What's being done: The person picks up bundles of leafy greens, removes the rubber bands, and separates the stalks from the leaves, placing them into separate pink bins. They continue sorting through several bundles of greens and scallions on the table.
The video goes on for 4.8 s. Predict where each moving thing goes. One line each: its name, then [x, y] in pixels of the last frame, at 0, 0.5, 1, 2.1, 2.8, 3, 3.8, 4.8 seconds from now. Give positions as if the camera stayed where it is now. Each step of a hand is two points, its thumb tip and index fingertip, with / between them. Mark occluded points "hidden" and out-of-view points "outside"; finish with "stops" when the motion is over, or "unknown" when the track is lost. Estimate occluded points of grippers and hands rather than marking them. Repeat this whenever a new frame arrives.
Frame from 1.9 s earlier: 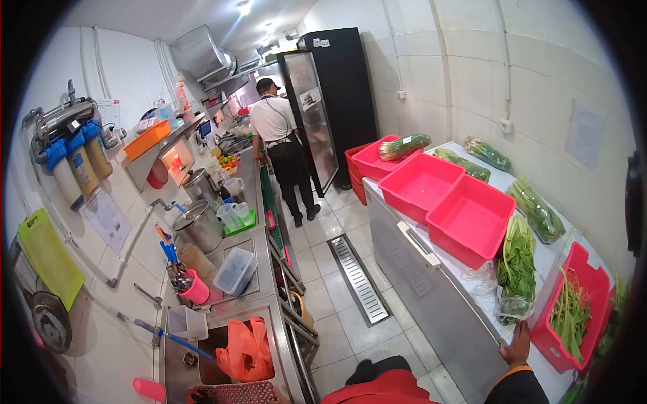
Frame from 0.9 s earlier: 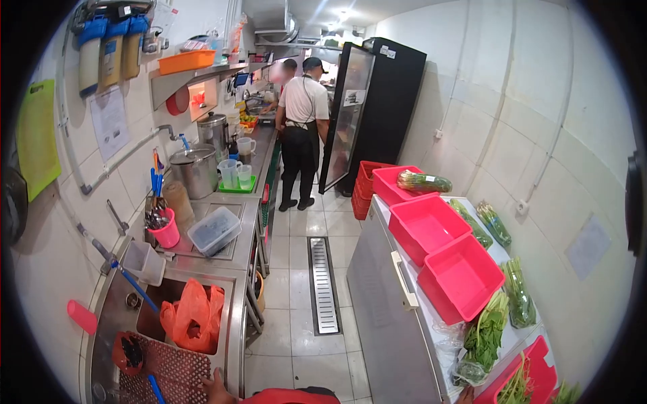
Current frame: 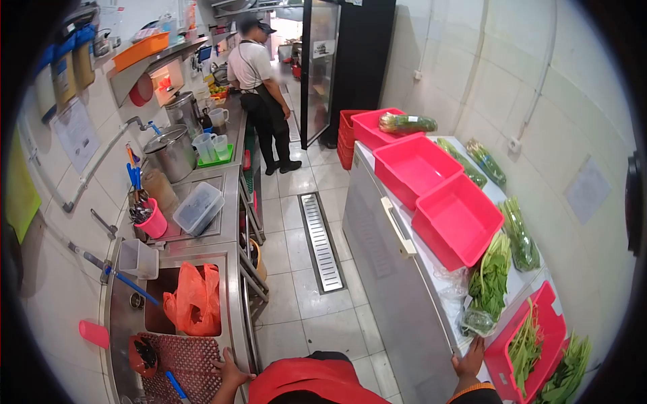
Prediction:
left hand: [257, 378]/[222, 351] [266, 379]/[269, 365] [274, 381]/[281, 371] [276, 382]/[272, 379] [269, 383]/[275, 378] [269, 384]/[276, 379] [270, 382]/[276, 377] [275, 386]/[275, 383]

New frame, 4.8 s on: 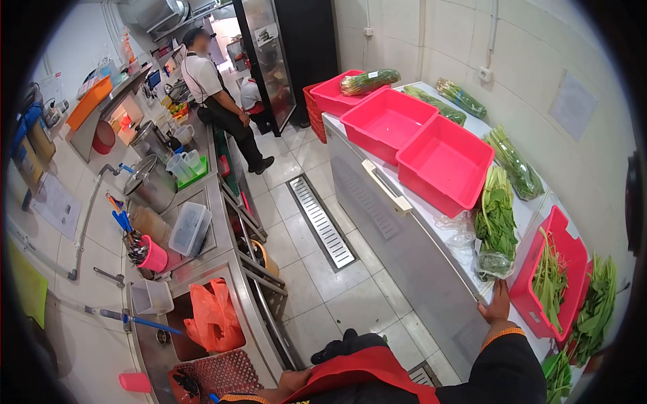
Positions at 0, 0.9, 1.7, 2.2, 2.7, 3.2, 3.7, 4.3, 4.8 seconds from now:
left hand: [310, 379]/[310, 375] [307, 379]/[307, 377] [309, 369]/[309, 365] [304, 366]/[305, 362] [304, 372]/[305, 368] [306, 381]/[308, 375] [303, 376]/[305, 372] [305, 375]/[306, 373] [311, 379]/[309, 376]

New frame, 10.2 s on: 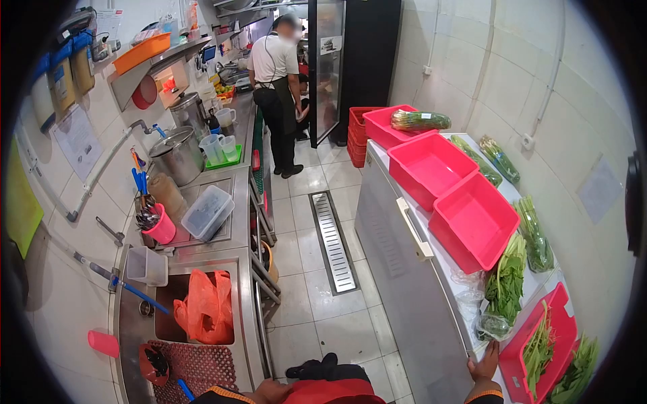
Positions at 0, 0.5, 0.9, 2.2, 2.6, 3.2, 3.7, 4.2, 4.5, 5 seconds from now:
left hand: [289, 393]/[298, 383] [288, 392]/[296, 384] [287, 390]/[294, 382] [290, 395]/[290, 390] [289, 395]/[289, 390] [291, 395]/[289, 391] [289, 394]/[288, 390] [283, 392]/[282, 386] [290, 380]/[289, 375] [296, 370]/[295, 364]

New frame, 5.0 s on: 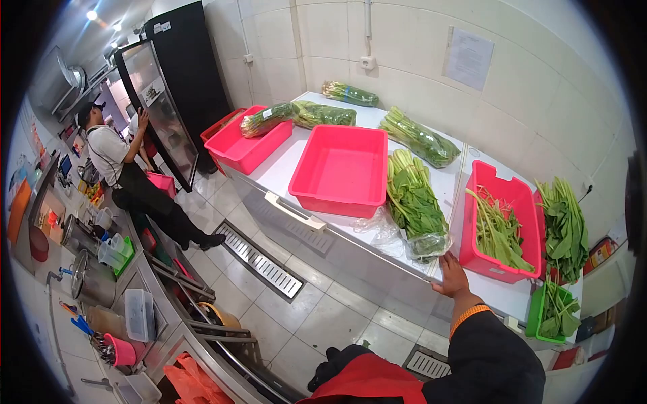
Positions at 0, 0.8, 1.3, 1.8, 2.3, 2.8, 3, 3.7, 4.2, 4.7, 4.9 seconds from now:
left hand: [296, 390]/[293, 386] [297, 388]/[293, 384] outside/[297, 400] outside outside outside outside outside [306, 395]/[300, 388] [315, 371]/[312, 364] [317, 365]/[315, 357]

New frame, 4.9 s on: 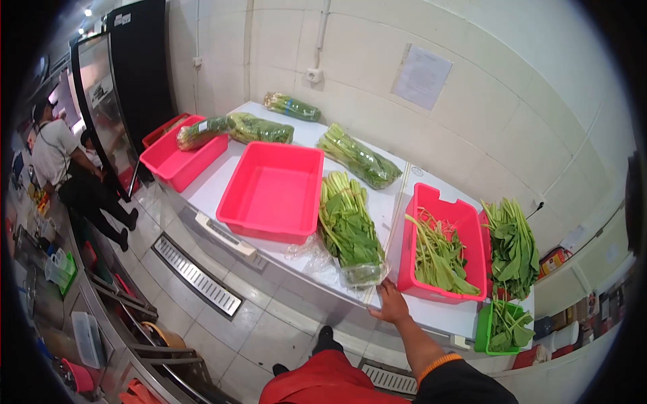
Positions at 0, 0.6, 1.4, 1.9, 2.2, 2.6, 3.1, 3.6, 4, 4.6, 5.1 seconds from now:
bunch of leafy greens with pale stalks: [354, 220] [354, 220] [354, 220] [354, 220] [352, 217] [357, 213] [403, 185] [436, 181] [393, 199] [381, 212] [390, 210]
left hand: [262, 390]/[259, 382] [273, 367]/[270, 359] [303, 388]/[302, 392] [296, 373]/[293, 376] [307, 383]/[305, 386] [294, 363]/[291, 365] [297, 362]/[294, 364] [323, 307]/[310, 300] [380, 265]/[359, 250] [376, 283]/[373, 268] [376, 279]/[371, 274]
right hand: [371, 310]/[380, 284] [371, 210]/[372, 205] [353, 206]/[357, 207] [361, 199]/[363, 193] [354, 202]/[355, 197] [361, 193]/[364, 184] [404, 164]/[409, 148] [431, 186]/[438, 155] [397, 179]/[400, 155] [401, 176]/[406, 167] [406, 175]/[414, 163]

